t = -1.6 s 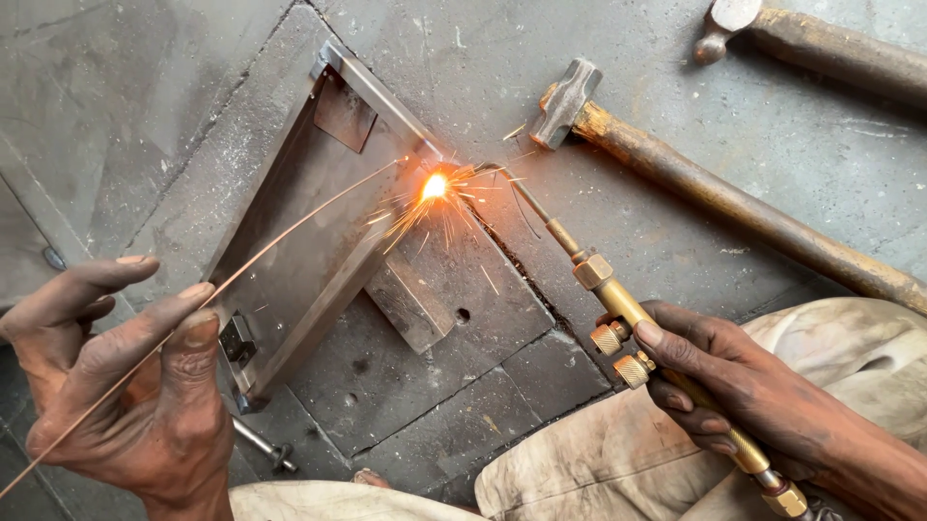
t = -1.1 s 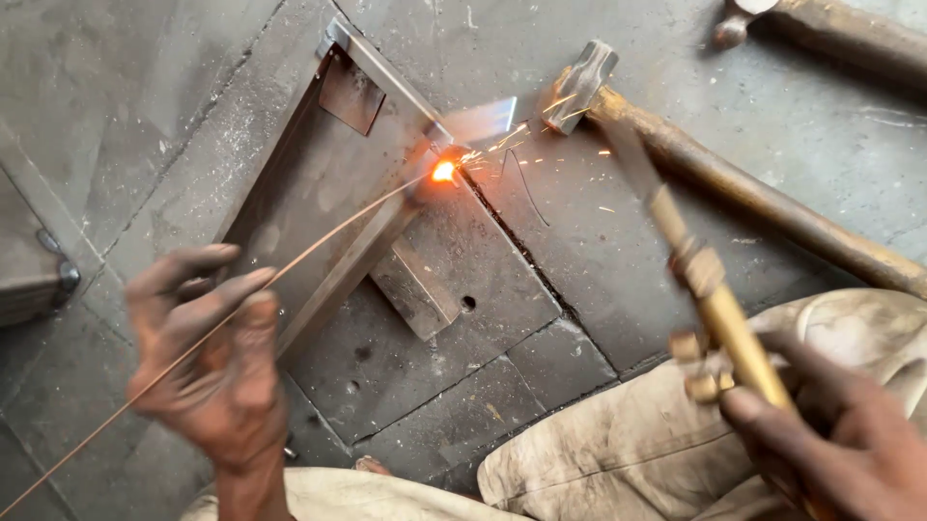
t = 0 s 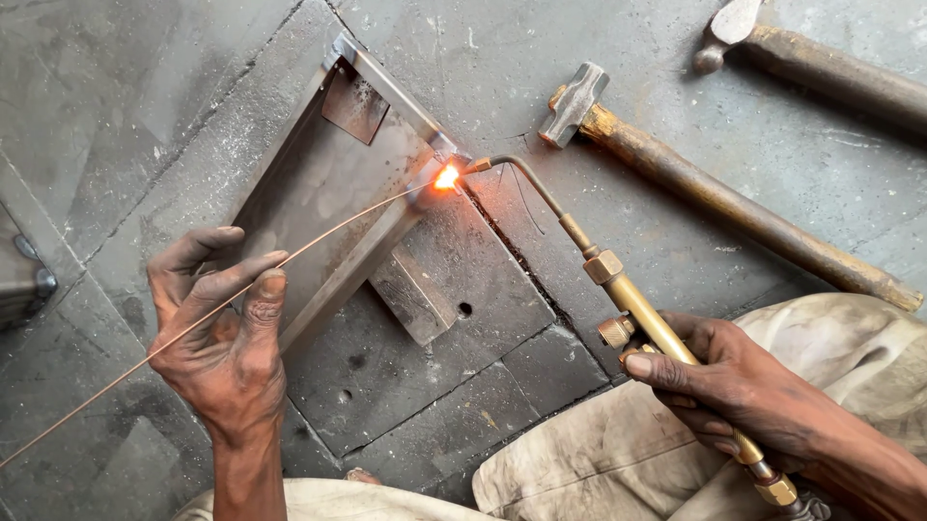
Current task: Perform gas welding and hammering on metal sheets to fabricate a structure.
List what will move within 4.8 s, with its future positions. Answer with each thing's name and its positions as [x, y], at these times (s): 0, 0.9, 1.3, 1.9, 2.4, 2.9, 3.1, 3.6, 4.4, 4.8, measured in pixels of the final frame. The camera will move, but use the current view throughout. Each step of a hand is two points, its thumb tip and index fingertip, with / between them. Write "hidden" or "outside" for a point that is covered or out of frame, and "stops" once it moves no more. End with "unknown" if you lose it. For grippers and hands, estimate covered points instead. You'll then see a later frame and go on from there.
brass gas welding torch: [626, 297] [624, 296] [629, 294] [633, 298] [631, 303] [630, 302] [630, 301] [649, 296] [625, 308] [622, 306]
thin copper filler rod: [249, 285] [251, 281] [249, 281] [259, 272] [268, 272] [274, 276] [272, 282] [241, 265] [228, 263] [220, 269]
left hand: [294, 278]/[275, 265] [290, 276]/[267, 256] [285, 274]/[267, 257] [292, 266]/[280, 257] [312, 266]/[294, 253] [321, 266]/[302, 247] [324, 268]/[304, 251] [252, 270]/[238, 258] [239, 278]/[227, 266] [230, 282]/[219, 269]
right hand: [631, 359]/[633, 358] [630, 358]/[647, 375] [636, 359]/[643, 364] [642, 362]/[636, 362] [637, 366]/[643, 372] [636, 368]/[645, 373] [633, 368]/[647, 372] [644, 361]/[639, 351] [625, 373]/[638, 369] [619, 368]/[635, 371]

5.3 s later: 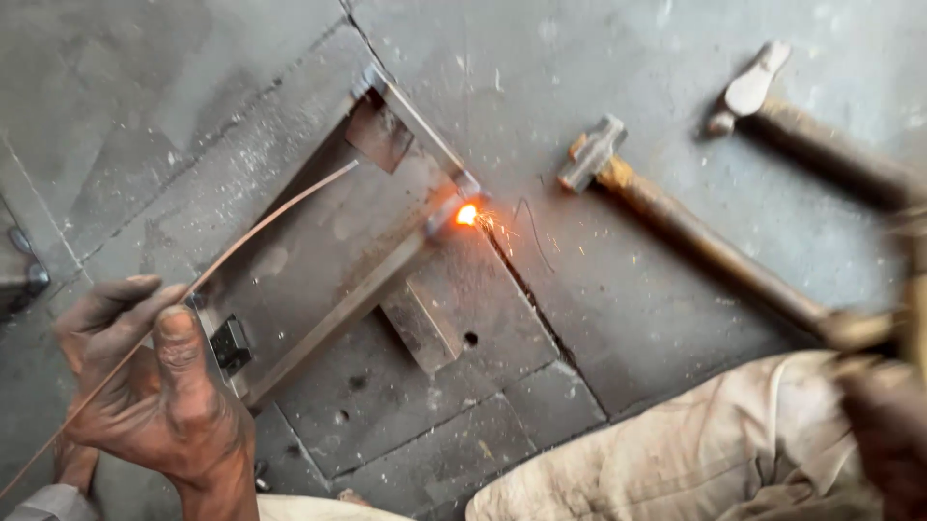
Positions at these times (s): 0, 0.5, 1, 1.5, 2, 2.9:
brass gas welding torch: [891, 327] [658, 345] [654, 340] [652, 335] [651, 333] [674, 331]
thin copper filler rod: [184, 297] [171, 306] [168, 304] [166, 304] [161, 304] [151, 304]
left hand: [187, 313]/[177, 300] [173, 311]/[160, 302] [170, 311]/[164, 304] [170, 310]/[165, 307] [166, 314]/[163, 307] [154, 323]/[154, 312]
right hand: [744, 409]/[744, 363] [654, 416]/[677, 391] [652, 413]/[674, 382] [646, 411]/[667, 383] [660, 412]/[685, 380] [676, 407]/[713, 390]

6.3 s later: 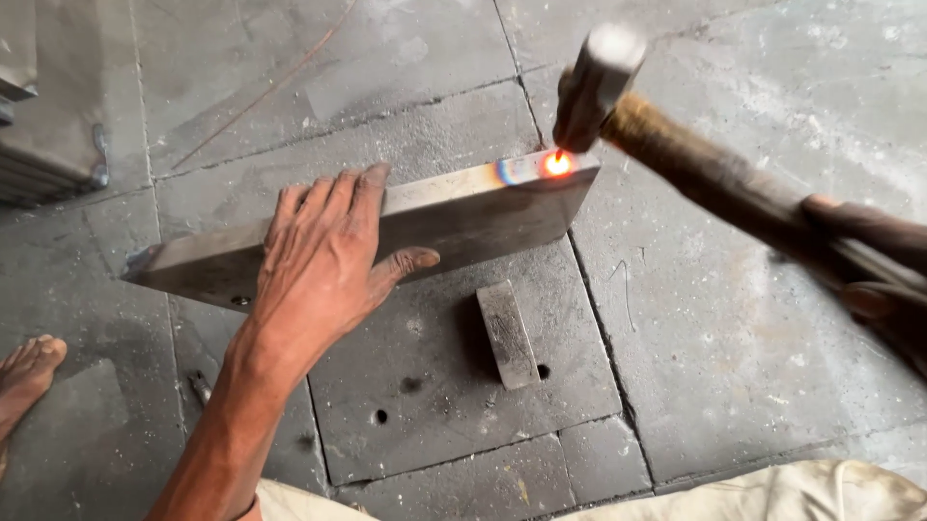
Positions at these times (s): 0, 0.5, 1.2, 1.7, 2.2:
rectangular steel door panel: [388, 234] [379, 246] [412, 256] stops
left hand: [437, 269]/[372, 166] [427, 265]/[361, 167] [414, 245]/[355, 212] [409, 242]/[354, 210] [412, 249]/[358, 218]

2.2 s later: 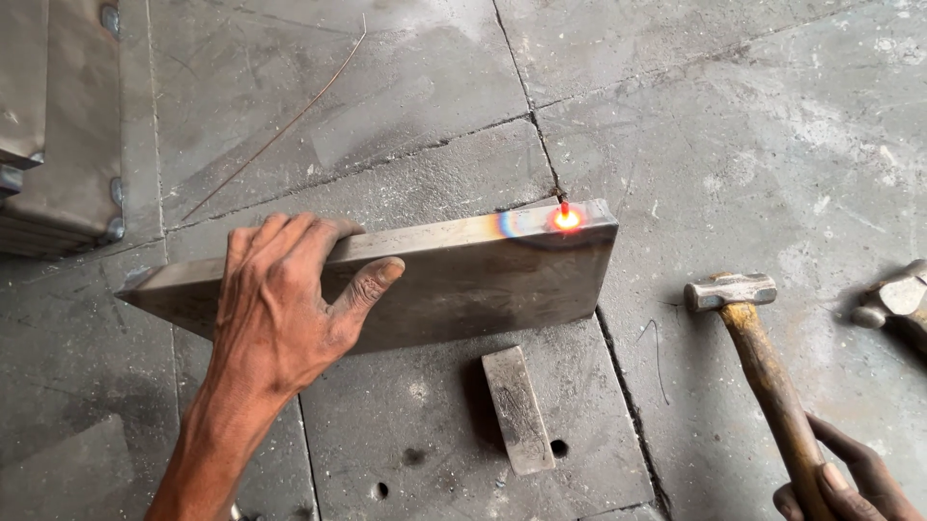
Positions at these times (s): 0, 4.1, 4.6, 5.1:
brass gas welding torch: hidden hidden [457, 166] [430, 170]
rectangular steel door panel: [406, 284] [535, 217] stops
small sledge hammer with wooden handle: [772, 391] outside hidden hidden
left hand: [404, 281]/[353, 246] [204, 443]/[202, 438] [234, 429]/[230, 422] [236, 396]/[239, 393]

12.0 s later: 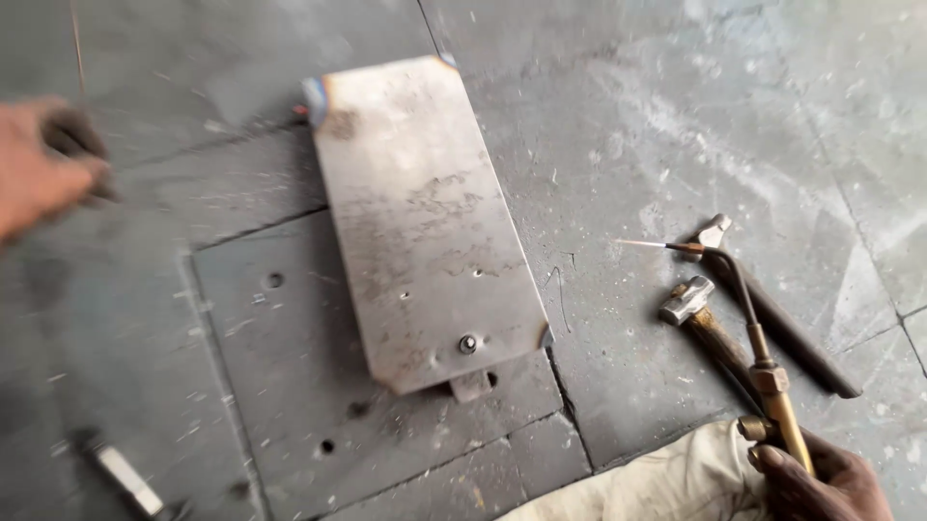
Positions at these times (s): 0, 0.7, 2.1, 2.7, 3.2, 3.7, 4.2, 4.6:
brass gas welding torch: [778, 405] [745, 464] [615, 430] [632, 467] [627, 470] [625, 475] [623, 462] [619, 458]
thin copper filler rod: [78, 51] outside outside outside outside outside outside outside
left hand: [74, 173]/[68, 160] outside outside outside outside [296, 516]/outside outside outside
right hand: [761, 448]/[763, 431] outside/[750, 472] [633, 503]/[660, 485] outside/[650, 489] outside/[644, 491] outside/[659, 493] outside/[652, 487] [633, 520]/[644, 485]

